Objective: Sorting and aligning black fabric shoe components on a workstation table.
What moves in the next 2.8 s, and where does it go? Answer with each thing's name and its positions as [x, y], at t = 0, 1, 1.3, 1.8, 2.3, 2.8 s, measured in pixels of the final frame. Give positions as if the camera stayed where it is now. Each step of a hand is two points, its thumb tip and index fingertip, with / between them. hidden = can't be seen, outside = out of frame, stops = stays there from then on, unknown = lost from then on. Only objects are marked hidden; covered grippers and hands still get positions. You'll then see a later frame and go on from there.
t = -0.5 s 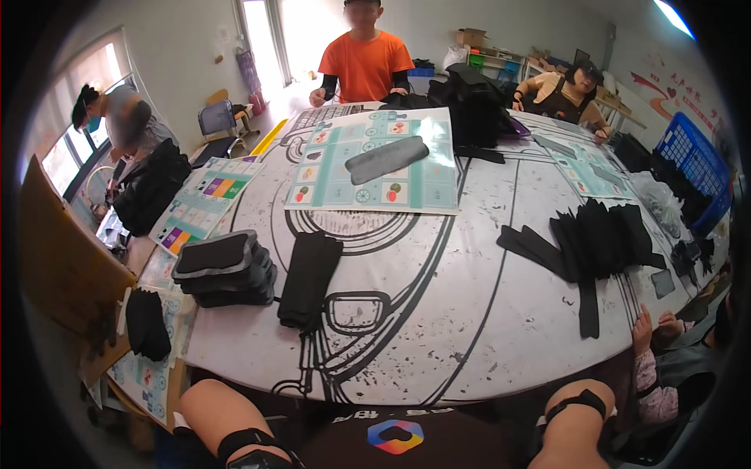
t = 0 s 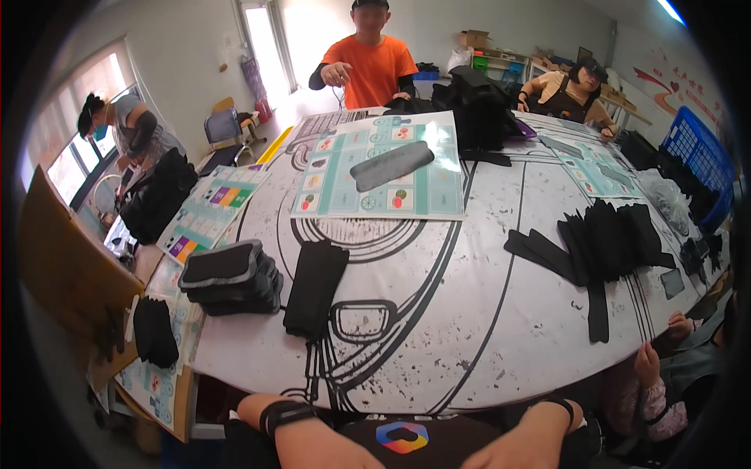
left hand: outside [403, 311]/[402, 309] [409, 320]/[408, 317] [399, 314]/[405, 307] [401, 316]/[402, 306] [392, 312]/[400, 303]
right hand: outside [444, 298]/[443, 300] [439, 313]/[438, 310] stops

